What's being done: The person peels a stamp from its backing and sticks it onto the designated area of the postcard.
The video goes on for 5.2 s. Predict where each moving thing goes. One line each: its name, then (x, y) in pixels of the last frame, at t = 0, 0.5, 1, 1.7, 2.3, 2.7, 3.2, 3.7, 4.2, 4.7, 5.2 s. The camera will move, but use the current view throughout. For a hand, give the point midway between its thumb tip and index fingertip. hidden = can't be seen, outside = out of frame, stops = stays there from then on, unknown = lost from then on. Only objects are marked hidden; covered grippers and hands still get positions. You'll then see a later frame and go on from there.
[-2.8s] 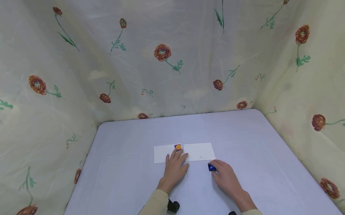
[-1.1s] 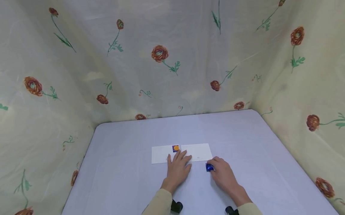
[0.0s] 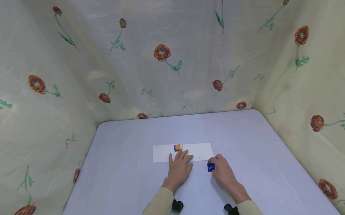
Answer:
blue postage stamp: (211, 167) (211, 167) (211, 167) (212, 166) (212, 164) (212, 162) (211, 160) (210, 158) (210, 156) (209, 154) (209, 153)
right hand: (215, 162) (217, 162) (217, 160) (216, 159) (217, 157) (217, 156) (217, 154) (215, 152) (215, 150) (214, 148) (214, 146)

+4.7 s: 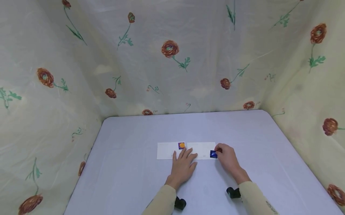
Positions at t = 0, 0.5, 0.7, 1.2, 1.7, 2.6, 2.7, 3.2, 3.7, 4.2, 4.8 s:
blue postage stamp: (214, 154) (214, 152) (214, 152) (215, 150) (215, 149) (214, 147) stops
right hand: (219, 148) (219, 146) (219, 146) (220, 144) (220, 143) (219, 141) stops

